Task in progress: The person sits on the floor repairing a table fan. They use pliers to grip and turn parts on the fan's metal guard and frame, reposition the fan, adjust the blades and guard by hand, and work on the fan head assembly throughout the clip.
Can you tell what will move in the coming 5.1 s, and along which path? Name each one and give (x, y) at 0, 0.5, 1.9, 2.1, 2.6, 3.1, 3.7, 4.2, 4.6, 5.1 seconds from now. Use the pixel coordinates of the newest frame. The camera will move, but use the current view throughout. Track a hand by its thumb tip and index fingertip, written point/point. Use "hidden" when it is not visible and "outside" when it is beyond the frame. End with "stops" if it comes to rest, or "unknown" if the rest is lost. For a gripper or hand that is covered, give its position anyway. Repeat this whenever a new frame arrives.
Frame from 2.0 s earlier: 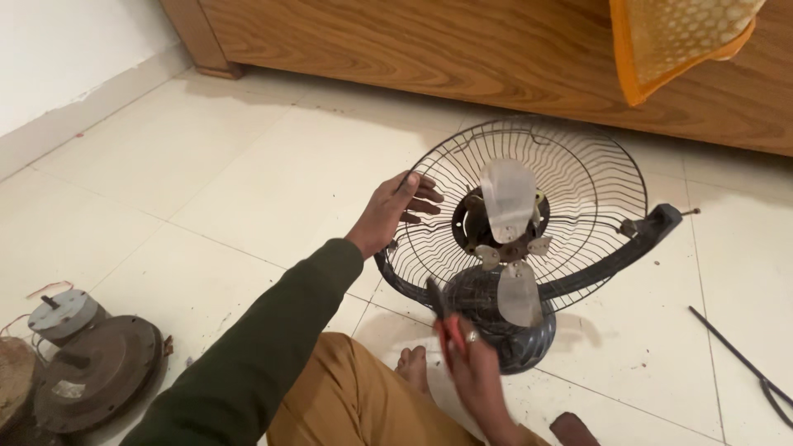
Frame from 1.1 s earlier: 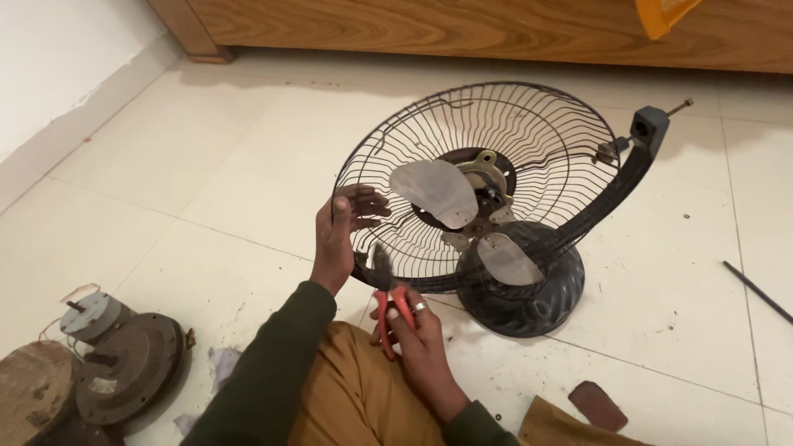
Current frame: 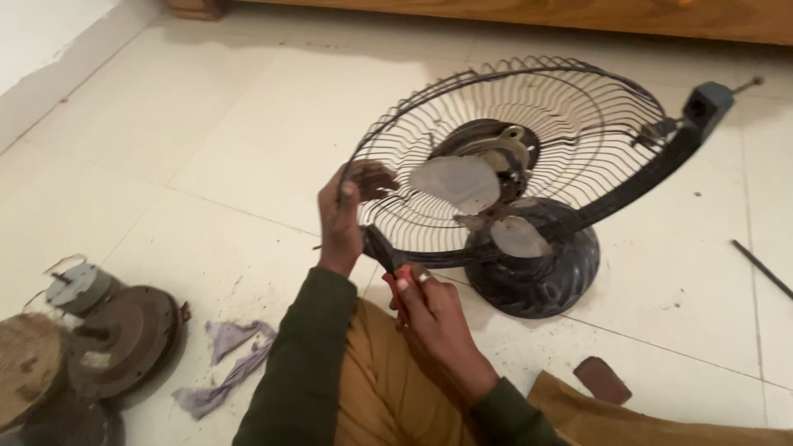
black table fan with wire guard: (496, 195) (495, 193) (494, 193) (494, 194) (501, 194) (511, 194) stops
red-handled pliers: (393, 271) (395, 268) (438, 257) (436, 260) (442, 268) (429, 258) (443, 255) (433, 260) (433, 265) (479, 316)
left hand: (346, 185)/(380, 167) (344, 185)/(375, 166) (347, 185)/(378, 169) (349, 183)/(381, 167) (362, 178)/(388, 163) (375, 173)/(399, 159) (392, 169)/(412, 154) (391, 168)/(412, 153) stops
right hand: (412, 270)/(399, 282) (403, 271)/(400, 285) (413, 267)/(410, 289) (406, 258)/(404, 276) (429, 270)/(424, 289) (419, 256)/(421, 279) (431, 259)/(429, 252) (424, 258)/(422, 271) (424, 263)/(420, 279) (465, 328)/(474, 339)

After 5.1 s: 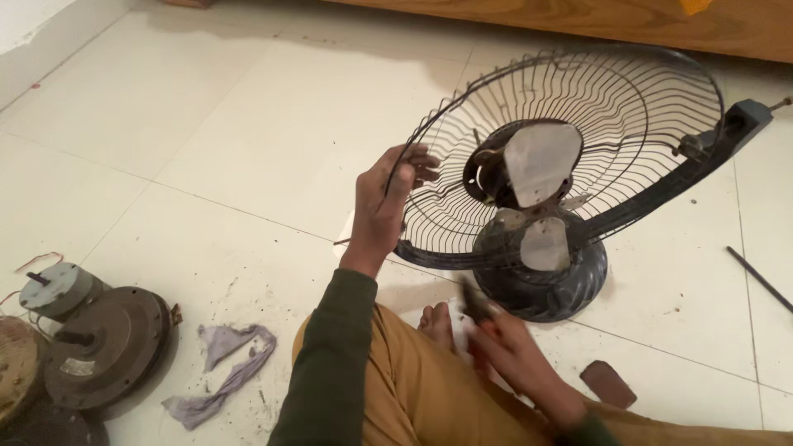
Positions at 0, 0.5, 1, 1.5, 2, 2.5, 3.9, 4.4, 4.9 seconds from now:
black table fan with wire guard: (533, 198) (571, 196) (579, 196) (547, 186) (558, 188) (565, 184) (513, 196) (522, 196) (530, 185)
red-handled pliers: (484, 321) (542, 364) (540, 360) (619, 386) (776, 228) (682, 224) (741, 310) (731, 326) (725, 346)
left hand: (409, 163)/(426, 148) (473, 106)/(486, 111) (459, 145)/(452, 123) (533, 279)/(521, 255) (529, 254)/(519, 240) (535, 258)/(525, 240) (420, 228)/(421, 217) (665, 274)/(654, 243) (714, 310)/(662, 256)
right hand: (470, 333)/(478, 344) (523, 393)/(528, 369) (525, 386)/(521, 371) (627, 383)/(605, 368) (772, 259)/outside (698, 237)/(747, 225) (672, 290)/(694, 277) (665, 300)/(696, 277) (661, 317)/(675, 297)

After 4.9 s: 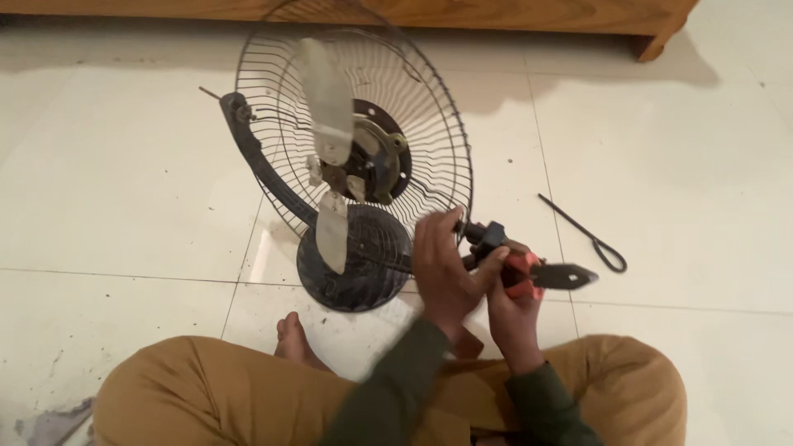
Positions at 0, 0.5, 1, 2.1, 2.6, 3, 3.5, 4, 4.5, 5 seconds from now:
black table fan with wire guard: (354, 172) (362, 174) (370, 176) (401, 169) (461, 169) (479, 182) (464, 191) (464, 188) (470, 187) (476, 183)
red-handled pliers: (538, 275) (557, 288) (618, 333) (517, 377) (647, 347) (656, 334) (655, 292) (642, 274) (632, 269) (682, 293)
left hand: (507, 249)/(461, 213) (522, 258)/(467, 230) (521, 264)/(467, 233) (449, 311)/(439, 254) (526, 314)/(496, 263) (554, 329)/(544, 269) (562, 323)/(541, 272) (570, 328)/(534, 275) (576, 324)/(543, 271) (601, 313)/(540, 264)
right hand: (490, 264)/(498, 244) (501, 272)/(503, 243) (600, 326)/(583, 321) (511, 366)/(515, 343) (587, 361)/(600, 340) (621, 360)/(615, 341) (584, 336)/(604, 307) (582, 335)/(588, 292) (619, 285)/(602, 276) (632, 303)/(629, 291)

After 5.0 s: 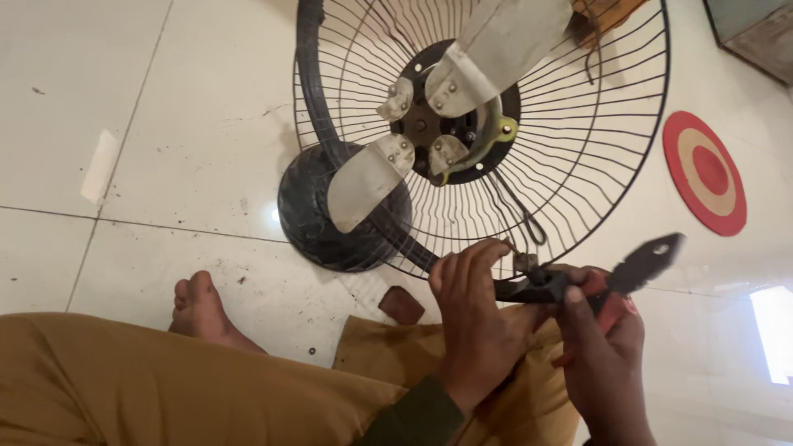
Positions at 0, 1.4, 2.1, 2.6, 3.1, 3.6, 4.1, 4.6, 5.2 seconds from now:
black table fan with wire guard: (440, 142) (449, 141) (460, 140) (455, 137) (436, 131) (416, 115) (397, 112) (347, 125) (291, 96)
red-handled pliers: (617, 289) (604, 254) (622, 258) (609, 252) (553, 230) (481, 225) (384, 233) (286, 242) (400, 240)
left hand: (552, 300)/(507, 248) (536, 304)/(523, 245) (541, 303)/(527, 247) (550, 307)/(522, 251) (511, 284)/(499, 235) (464, 277)/(446, 233) (438, 285)/(429, 238) (174, 247)/(223, 208) (2, 13)/(64, 57)
right hand: (575, 292)/(569, 279) (578, 299)/(570, 259) (570, 300)/(566, 249) (588, 296)/(576, 243) (537, 271)/(512, 213) (481, 228)/(455, 217) (435, 206)/(420, 199) (268, 233)/(271, 213) (374, 250)/(373, 231)

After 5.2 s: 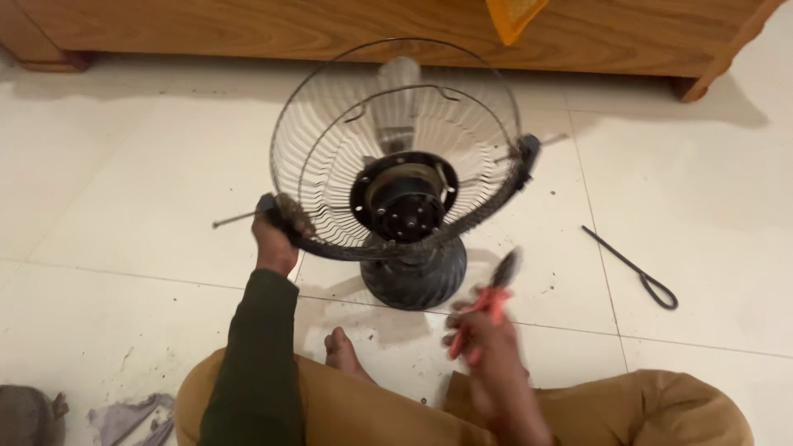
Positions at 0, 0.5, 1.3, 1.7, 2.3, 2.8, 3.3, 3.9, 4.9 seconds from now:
black table fan with wire guard: (406, 204) (416, 203) (427, 197) (432, 199) (430, 188) (432, 185) (436, 193) stops
red-handled pliers: (491, 302) (443, 255) (459, 250) (517, 345) (461, 303) (416, 269) (403, 306) (525, 368) (602, 394)
left hand: (265, 194)/(287, 208) (273, 184)/(298, 193) (277, 177)/(309, 189) stops
right hand: (468, 310)/(469, 296) (434, 276)/(446, 266) (444, 279)/(449, 294) (447, 296)/(456, 289) (442, 317)/(447, 324) (401, 289)/(413, 288) (386, 318)/(403, 307) (470, 356)/(478, 355) (513, 330)/(511, 314)

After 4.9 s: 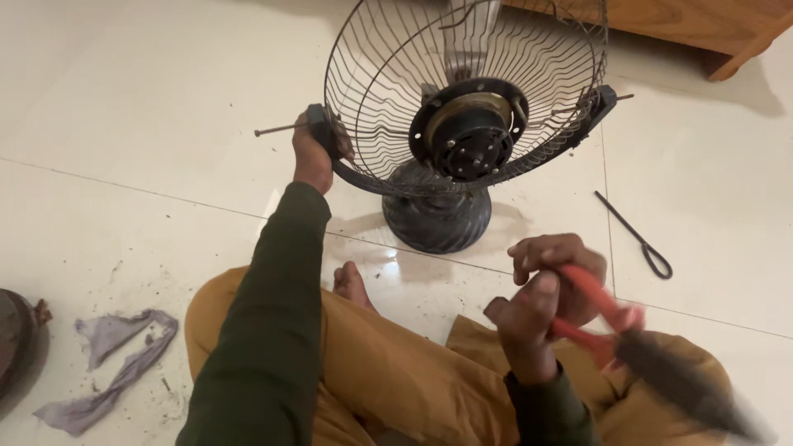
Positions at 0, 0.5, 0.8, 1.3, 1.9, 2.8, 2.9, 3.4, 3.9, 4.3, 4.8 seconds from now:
black table fan with wire guard: (465, 142) (461, 142) (465, 140) (464, 143) (476, 150) (497, 178) (492, 175) (498, 176) (485, 190) (492, 188) (491, 188)
red-handled pliers: (626, 337) (551, 334) (532, 290) (528, 291) (557, 249) (551, 239) (552, 231) (597, 223) (442, 126) (382, 119) (483, 159)
left hand: (299, 101)/(335, 119) (298, 101)/(332, 113) (303, 104)/(335, 114) (301, 103)/(337, 118) (314, 141)/(339, 147) (494, 328)/(473, 289) (496, 330)/(470, 288) (521, 329)/(494, 289) (525, 333)/(495, 304) (540, 326)/(511, 295) (544, 322)/(516, 291)
right hand: (547, 276)/(545, 262) (488, 270)/(493, 251) (489, 277)/(494, 273) (486, 274)/(491, 272) (524, 266)/(515, 269) (521, 247)/(503, 237) (523, 236)/(500, 229) (561, 230)/(567, 222) (436, 132)/(420, 105) (462, 108)/(442, 78) (504, 113)/(503, 77)

